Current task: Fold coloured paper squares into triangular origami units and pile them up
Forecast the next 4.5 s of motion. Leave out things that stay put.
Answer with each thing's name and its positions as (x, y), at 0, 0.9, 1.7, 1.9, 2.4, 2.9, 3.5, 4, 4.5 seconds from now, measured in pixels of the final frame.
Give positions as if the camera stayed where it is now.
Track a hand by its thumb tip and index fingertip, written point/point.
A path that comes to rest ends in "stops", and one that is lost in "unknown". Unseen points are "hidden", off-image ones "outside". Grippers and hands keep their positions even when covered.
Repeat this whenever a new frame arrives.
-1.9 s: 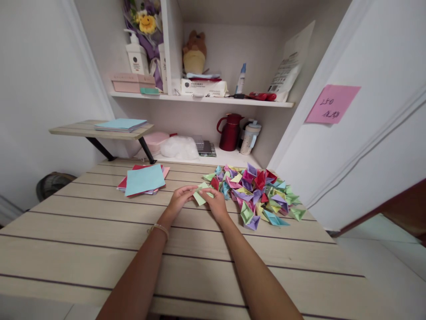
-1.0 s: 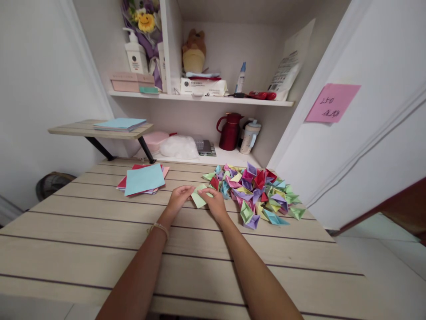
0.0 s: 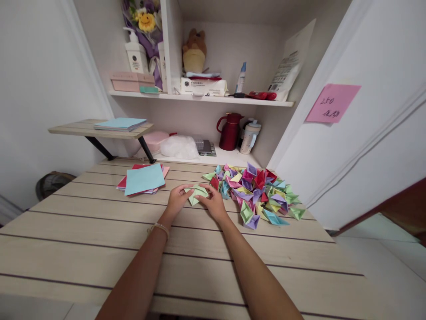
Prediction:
left hand: (195, 191)/(194, 186) (190, 188)/(190, 180) (199, 194)/(198, 189) (197, 192)/(199, 194) (196, 192)/(199, 196) (197, 192)/(201, 189) (201, 196)/(201, 199) (198, 191)/(199, 184) (198, 190)/(196, 190)
right hand: (197, 197)/(199, 186) (199, 196)/(200, 188) (205, 189)/(204, 190) (205, 188)/(205, 190) (204, 190)/(209, 186) (207, 193)/(209, 179) (206, 194)/(206, 179) (201, 191)/(204, 178) (204, 187)/(201, 190)

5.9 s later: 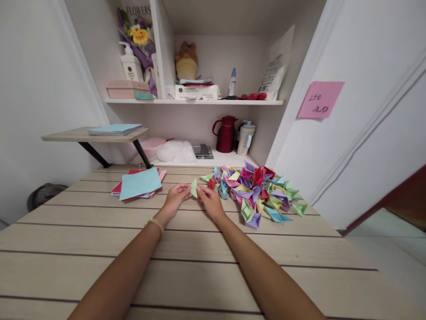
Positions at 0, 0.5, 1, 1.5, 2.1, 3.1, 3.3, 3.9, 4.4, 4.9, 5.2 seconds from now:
left hand: (191, 189)/(189, 188) (194, 192)/(191, 187) (192, 187)/(192, 189) (195, 189)/(193, 189) (195, 189)/(196, 188) (198, 192)/(202, 190) (198, 192)/(201, 189) (199, 195)/(202, 190) (198, 198)/(204, 191) (196, 199)/(202, 192) (197, 196)/(196, 186)

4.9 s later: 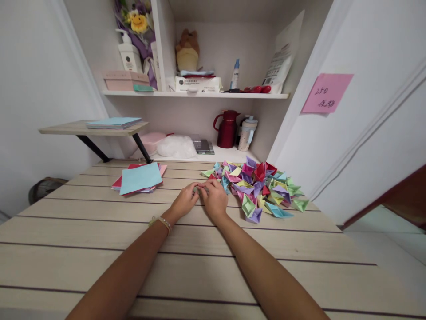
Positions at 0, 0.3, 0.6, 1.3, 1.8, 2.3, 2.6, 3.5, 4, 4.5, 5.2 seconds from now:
light green origami paper: (197, 189) (196, 188) (196, 190) (188, 182) (195, 186) (189, 181) (212, 170) (243, 175) stops
light blue origami paper: (141, 178) (141, 178) (141, 178) (141, 178) (141, 178) (141, 178) (141, 178) (140, 178) (161, 171) (199, 177) (189, 176)
left hand: (197, 194)/(203, 187) (197, 191)/(197, 181) (196, 186)/(192, 177) (194, 185)/(191, 182) (192, 181)/(191, 182) (185, 177)/(186, 176) (187, 180)/(188, 176) (160, 179)/(162, 181) (175, 179)/(175, 178) (187, 184)/(169, 166) (184, 182)/(178, 174)
right hand: (202, 188)/(199, 187) (203, 187)/(201, 187) (201, 188)/(199, 189) (195, 190)/(196, 184) (193, 190)/(194, 199) (197, 187)/(196, 197) (217, 178)/(212, 186) (232, 177)/(221, 181) (197, 192)/(202, 173) (204, 181)/(203, 182) unknown

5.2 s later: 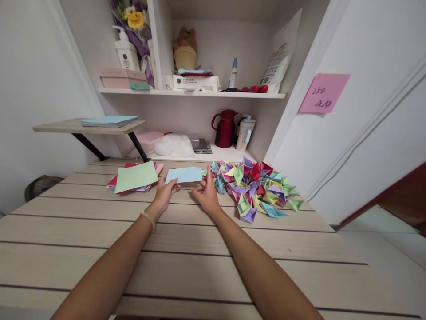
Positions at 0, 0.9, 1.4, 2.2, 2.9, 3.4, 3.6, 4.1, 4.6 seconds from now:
light blue origami paper: (184, 175) (188, 176) (185, 176) (192, 179) (189, 181) (187, 180) (188, 181) (191, 189) (187, 192)
left hand: (180, 181)/(174, 173) (187, 186)/(187, 177) (186, 184)/(186, 189) (189, 189)/(189, 179) (187, 185)/(185, 178) (184, 183)/(185, 182) (184, 183)/(186, 183) (187, 184)/(190, 184) (185, 183)/(185, 181)

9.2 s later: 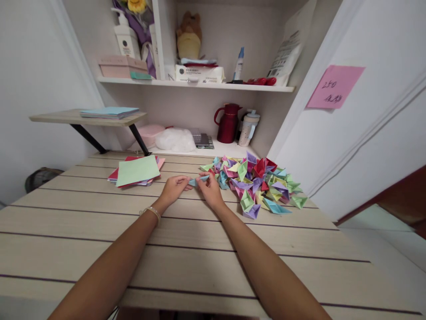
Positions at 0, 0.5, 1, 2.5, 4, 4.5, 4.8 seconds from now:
right hand: (198, 180)/(200, 176) (198, 181)/(201, 174) (199, 181)/(198, 168) (195, 181)/(196, 181) (196, 180)/(194, 183) (194, 184)/(191, 179) (196, 184)/(194, 178)

